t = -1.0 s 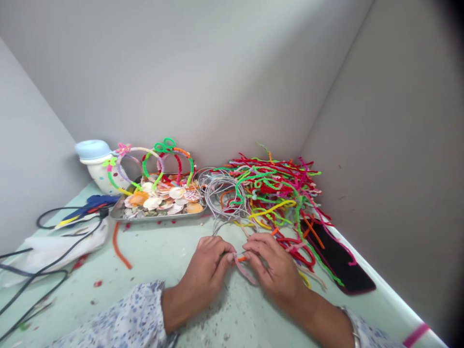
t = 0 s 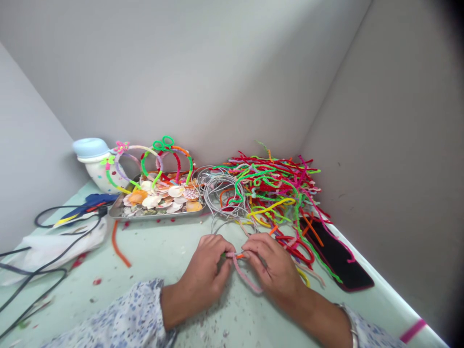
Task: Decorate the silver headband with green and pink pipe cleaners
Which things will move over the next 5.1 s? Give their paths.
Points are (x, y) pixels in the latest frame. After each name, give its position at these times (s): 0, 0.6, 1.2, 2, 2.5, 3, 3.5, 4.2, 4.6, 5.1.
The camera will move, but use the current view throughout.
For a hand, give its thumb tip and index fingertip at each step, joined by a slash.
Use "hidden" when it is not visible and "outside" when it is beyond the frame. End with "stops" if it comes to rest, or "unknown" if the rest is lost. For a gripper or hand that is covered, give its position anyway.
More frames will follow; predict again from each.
light pink pipe cleaner: (248, 281) (249, 279) (249, 275) (251, 271) (251, 270) (251, 271) (252, 269) (262, 263) (255, 266) (256, 261)
right hand: (250, 251)/(243, 251) (249, 251)/(243, 252) (249, 252)/(243, 254) (247, 252)/(243, 257) (245, 257)/(241, 261) (247, 254)/(243, 259) (247, 256)/(242, 260) (250, 247)/(253, 259) (245, 264)/(238, 259) (250, 259)/(237, 250)

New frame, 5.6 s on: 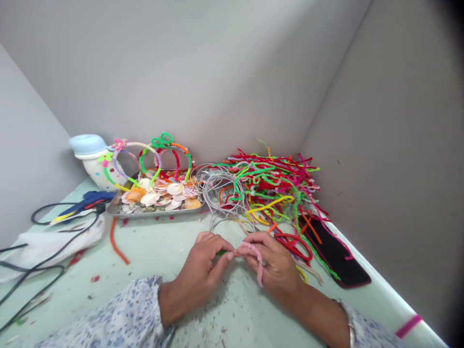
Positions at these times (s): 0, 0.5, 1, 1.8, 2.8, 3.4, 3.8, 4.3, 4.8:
light pink pipe cleaner: (258, 254) (259, 257) (259, 248) (254, 248) (263, 236) (263, 234) (259, 230) (252, 229) (245, 209)
left hand: (233, 253)/(237, 258) (234, 253)/(238, 258) (233, 253)/(237, 258) (234, 256)/(238, 261) (234, 256)/(238, 259) (234, 258)/(238, 261) (235, 259)/(238, 261) (234, 257)/(239, 257) (228, 244)/(236, 242)
right hand: (246, 254)/(237, 251) (248, 255)/(237, 250) (242, 254)/(237, 252) (241, 255)/(238, 256) (243, 254)/(241, 258) (241, 254)/(242, 261) (241, 254)/(243, 262) (244, 251)/(242, 257) (247, 251)/(240, 241)

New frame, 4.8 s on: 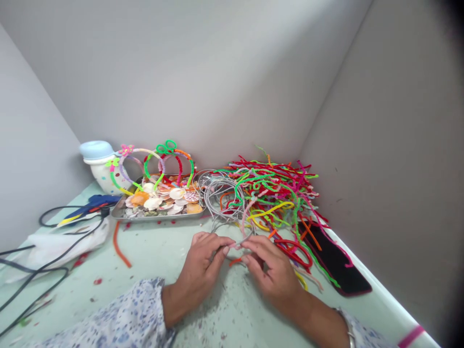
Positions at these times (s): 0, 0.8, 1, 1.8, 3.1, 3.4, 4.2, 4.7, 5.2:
silver headband with green and orange wrapping: (232, 242) (232, 244) (234, 246) (239, 247) (234, 250) (233, 247) (235, 248) (239, 251) (238, 251)
light pink pipe cleaner: (245, 215) (244, 257) (250, 244) (254, 234) (250, 242) (249, 260) (251, 286) (248, 288) (256, 292)
left hand: (229, 248)/(236, 247) (229, 251)/(231, 242) (233, 257)/(236, 254) (228, 263)/(236, 253) (234, 257)/(238, 261) (228, 252)/(232, 254) (232, 255)/(236, 261) (236, 264)/(239, 266) (236, 265)/(240, 268)
right hand: (247, 256)/(240, 246) (244, 258)/(243, 255) (246, 255)/(249, 253) (258, 242)/(263, 245) (250, 262)/(248, 260) (251, 265)/(242, 263) (258, 256)/(249, 253) (254, 267)/(242, 266) (250, 267)/(242, 265)

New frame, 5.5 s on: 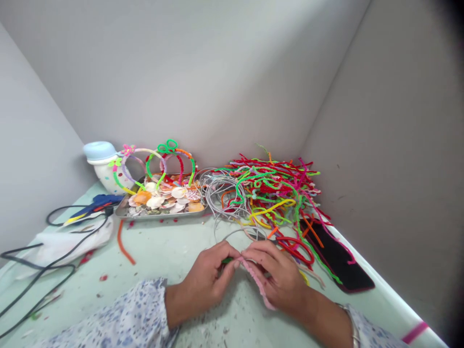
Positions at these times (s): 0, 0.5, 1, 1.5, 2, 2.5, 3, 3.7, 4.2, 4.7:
silver headband with green and orange wrapping: (239, 248) (236, 248) (235, 247) (235, 247) (235, 247) (235, 247) (235, 247) (234, 254) (233, 258) (231, 252)
light pink pipe cleaner: (261, 287) (270, 284) (273, 283) (282, 278) (285, 273) (277, 244) (271, 238) (268, 241) (274, 253) (275, 244)
left hand: (238, 263)/(243, 265) (238, 265)/(243, 267) (238, 264)/(241, 265) (238, 265)/(241, 268) (239, 266)/(242, 270) (238, 261)/(240, 263) (237, 259)/(239, 262) (236, 270)/(239, 271) (236, 274)/(242, 274) (233, 268)/(236, 270)
right hand: (251, 261)/(243, 256) (248, 260)/(242, 264) (247, 260)/(243, 263) (246, 258)/(245, 265) (246, 255)/(247, 268) (250, 253)/(249, 252) (249, 258)/(240, 257) (249, 265)/(242, 264) (249, 269)/(243, 269) (245, 263)/(241, 268)

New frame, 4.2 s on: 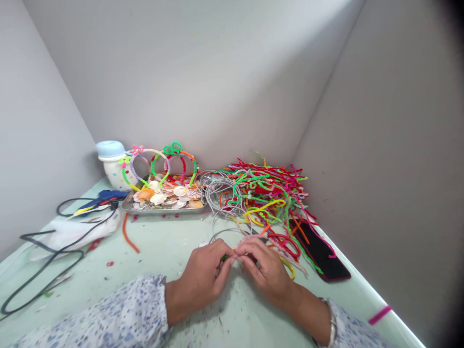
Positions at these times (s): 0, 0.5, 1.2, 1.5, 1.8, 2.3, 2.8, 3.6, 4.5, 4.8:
silver headband with green and orange wrapping: (229, 246) (227, 242) (227, 240) (229, 240) (229, 241) (227, 241) (227, 239) (228, 237) (228, 232) (228, 232)
light pink pipe cleaner: (265, 243) (266, 236) (267, 232) (267, 234) (267, 234) (265, 232) (260, 231) (255, 231) (242, 246) (236, 251)
left hand: (232, 260)/(237, 261) (229, 256)/(232, 258) (229, 256)/(233, 257) (231, 257)/(234, 258) (231, 257)/(235, 258) (231, 259)/(234, 261) (230, 259)/(233, 261) (231, 259)/(234, 261) (224, 240)/(229, 245) (220, 235)/(225, 240)
right hand: (243, 255)/(237, 256) (239, 252)/(236, 256) (241, 253)/(235, 253) (241, 253)/(236, 253) (240, 252)/(238, 258) (238, 254)/(236, 259) (239, 253)/(237, 259) (240, 252)/(238, 259) (246, 260)/(237, 247) (243, 266)/(236, 255)

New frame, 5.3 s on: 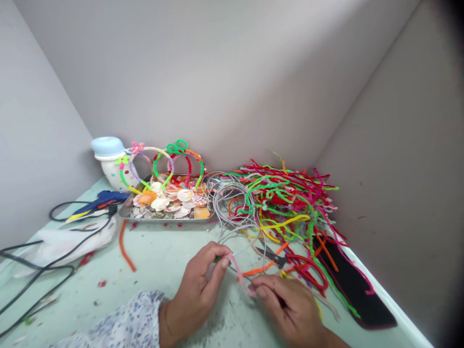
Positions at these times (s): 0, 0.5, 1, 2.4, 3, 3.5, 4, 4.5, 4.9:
silver headband with green and orange wrapping: (240, 255) (244, 256) (244, 259) (245, 268) (245, 266) (244, 266) (243, 264) stops
light pink pipe cleaner: (251, 292) (258, 279) (254, 279) (281, 315) (280, 316) (280, 327) (284, 334) (285, 312) (283, 310)
left hand: (227, 260)/(233, 260) (242, 281)/(247, 280) (241, 281)/(249, 280) (235, 276)/(241, 283) (238, 279)/(239, 281) (239, 282)/(240, 286) (241, 284)/(242, 290) stops
right hand: (262, 290)/(251, 288) (254, 280)/(247, 283) (249, 285)/(245, 287) (271, 273)/(271, 257) (267, 273)/(262, 270) (266, 275)/(262, 275) (263, 278)/(262, 276) (264, 279)/(264, 278) (266, 282)/(264, 281)

